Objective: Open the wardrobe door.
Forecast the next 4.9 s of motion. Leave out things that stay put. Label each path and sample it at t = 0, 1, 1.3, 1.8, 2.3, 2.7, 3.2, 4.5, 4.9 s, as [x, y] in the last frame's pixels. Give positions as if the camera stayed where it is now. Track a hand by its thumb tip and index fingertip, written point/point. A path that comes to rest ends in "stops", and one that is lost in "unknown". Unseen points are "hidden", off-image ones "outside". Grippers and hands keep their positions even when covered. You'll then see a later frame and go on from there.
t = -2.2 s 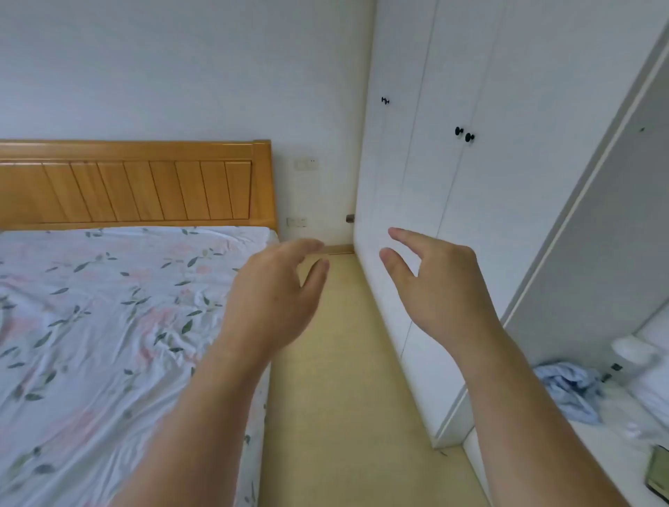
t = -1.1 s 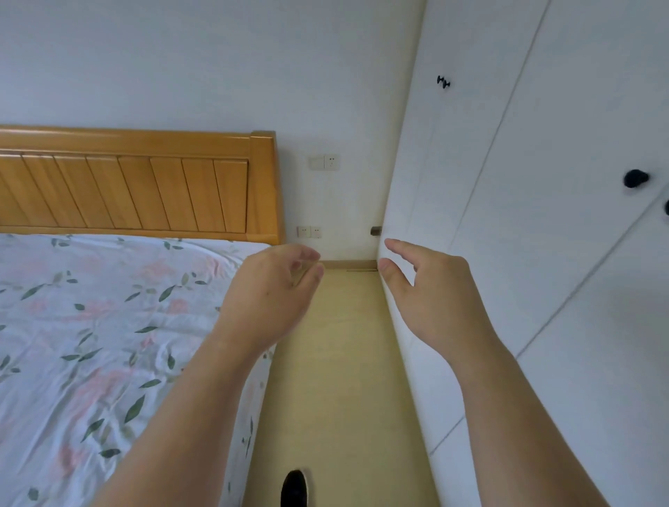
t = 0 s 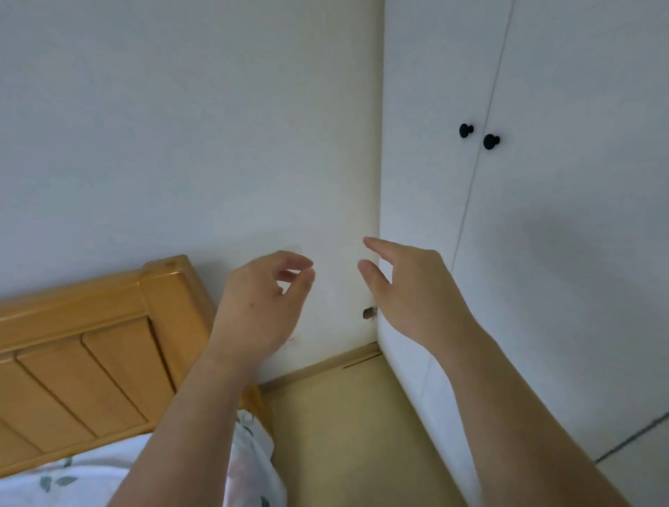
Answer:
white wardrobe door with black knob: [429, 172] [429, 172] [429, 172] [422, 126] [396, 126] [363, 126] [329, 114] [309, 119] [319, 118]
left hand: [307, 265]/[313, 261] [426, 149]/[434, 143] [461, 134]/[466, 119] [433, 146]/[459, 131] [391, 147]/[401, 133] [331, 152]/[345, 139] [285, 149]/[294, 130] [255, 154]/[250, 128] [338, 151]/[347, 138]
right hand: [364, 257]/[364, 230] [454, 144]/[463, 139] [447, 162]/[465, 135] [445, 157]/[463, 133] [409, 129]/[410, 143] [343, 131]/[351, 146] [289, 131]/[293, 139] [260, 131]/[266, 118] [363, 140]/[372, 145]

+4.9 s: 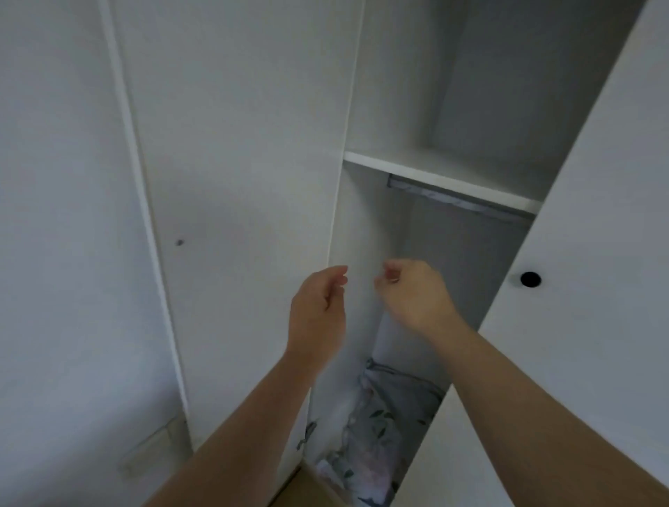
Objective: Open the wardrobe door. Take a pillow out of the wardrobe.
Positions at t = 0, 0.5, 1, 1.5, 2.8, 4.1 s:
white wardrobe door with black knob: [596, 314] [596, 314] outside [665, 362] outside outside
left hand: [335, 288]/[345, 268] [477, 288]/[489, 278] [497, 295]/[502, 278] [503, 287]/[523, 294] unknown
right hand: [382, 276]/[382, 276] [521, 285]/[537, 265] [531, 293]/[530, 281] [539, 316]/[536, 307] unknown

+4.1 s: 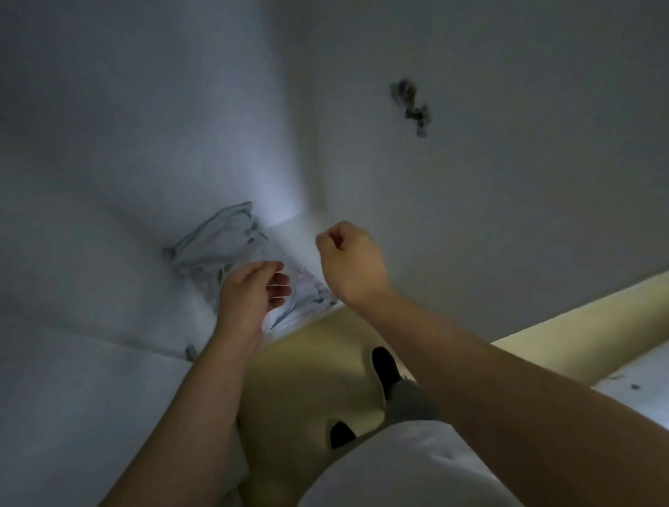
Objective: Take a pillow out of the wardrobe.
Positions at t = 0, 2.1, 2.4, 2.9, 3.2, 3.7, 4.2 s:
white wardrobe door with black knob: [73, 402] [73, 402] [73, 402] [73, 402] [73, 402] [73, 402] outside
white floral pillow: [251, 270] [254, 291] [248, 306] [246, 368] [237, 409] outside outside
left hand: [272, 269]/[284, 271] [271, 334]/[253, 321] [262, 354]/[233, 327] [253, 392]/[201, 350] [214, 414]/[187, 410] [146, 506]/outside unknown
right hand: [326, 233]/[325, 248] [270, 306]/[274, 309] [252, 308]/[254, 315] [239, 325]/[243, 328] [214, 359]/[220, 362] [103, 445]/[130, 378] outside

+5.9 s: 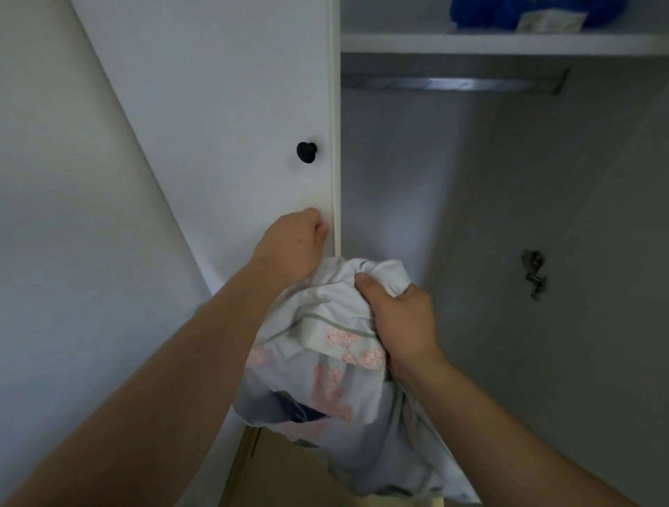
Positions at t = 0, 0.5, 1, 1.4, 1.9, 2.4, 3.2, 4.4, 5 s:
white wardrobe door with black knob: [238, 146] [243, 129] [245, 124] [320, 175] stops
white wardrobe door with black knob: [617, 303] [617, 303] [617, 303] [617, 303] [617, 303] [617, 303] outside [450, 166] [451, 146]
white floral pillow: [334, 376] [328, 351] [312, 347] [338, 341] [365, 341] [373, 335] [392, 432] [326, 374] [340, 322]
left hand: [320, 224]/[313, 237] [336, 201]/[335, 215] [341, 204]/[340, 206] [373, 308]/[379, 270] [426, 321]/[414, 307] [444, 350]/[442, 342] [514, 493]/[506, 458] [415, 366]/[402, 359] [411, 311]/[395, 308]
right hand: [357, 276]/[362, 287] [362, 258]/[366, 268] [352, 252]/[357, 265] [390, 261]/[390, 264] [432, 277]/[437, 281] [513, 314]/[526, 339] [668, 436]/outside [410, 178]/[401, 204] [399, 162]/[396, 185]

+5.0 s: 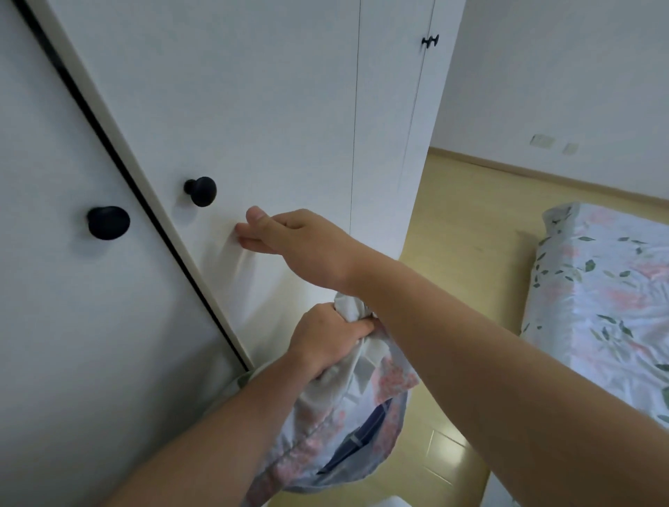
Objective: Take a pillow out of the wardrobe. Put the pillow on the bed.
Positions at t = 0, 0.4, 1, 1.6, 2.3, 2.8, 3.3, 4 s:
white wardrobe door with black knob: [251, 157] [245, 147] [315, 147] hidden hidden hidden hidden hidden
white floral pillow: [334, 408] [329, 380] [436, 308] [575, 255] [661, 300] outside outside outside
left hand: [368, 322]/[352, 335] [369, 298]/[360, 314] [495, 285]/[482, 275] [611, 209]/[639, 211] outside outside outside outside
right hand: [251, 207]/[243, 235] [243, 200]/[234, 226] [531, 285]/[519, 278] [608, 333]/[607, 327] outside outside outside outside

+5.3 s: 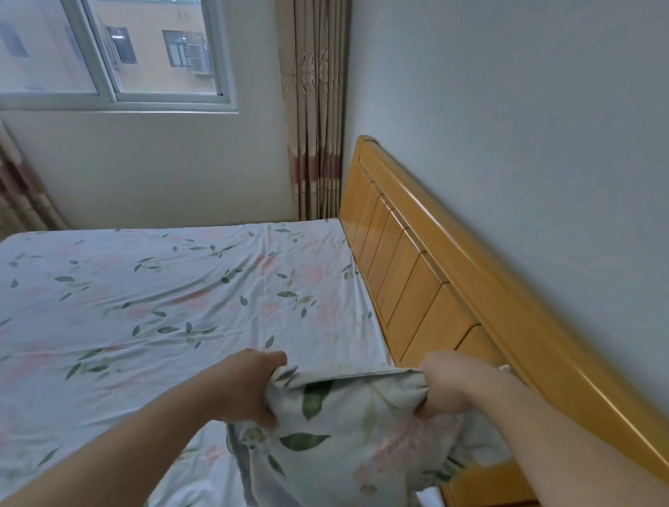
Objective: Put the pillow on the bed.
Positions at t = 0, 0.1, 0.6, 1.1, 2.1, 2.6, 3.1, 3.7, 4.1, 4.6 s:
white floral pillow: [350, 439] [341, 424] [331, 242] [342, 344] [351, 414] [355, 424] [353, 431] [354, 432] [351, 432] [355, 440]
left hand: [274, 427]/[275, 386] [263, 394]/[268, 380] [261, 199]/[267, 195] [291, 396]/[298, 391] outside outside outside [282, 483]/[279, 495] [273, 506]/outside outside
right hand: [420, 410]/[436, 398] [418, 380]/[425, 377] [407, 201]/[395, 193] [402, 386]/[396, 392] outside outside [425, 490]/[429, 481] [421, 499]/[429, 485] [416, 506]/[418, 494] outside

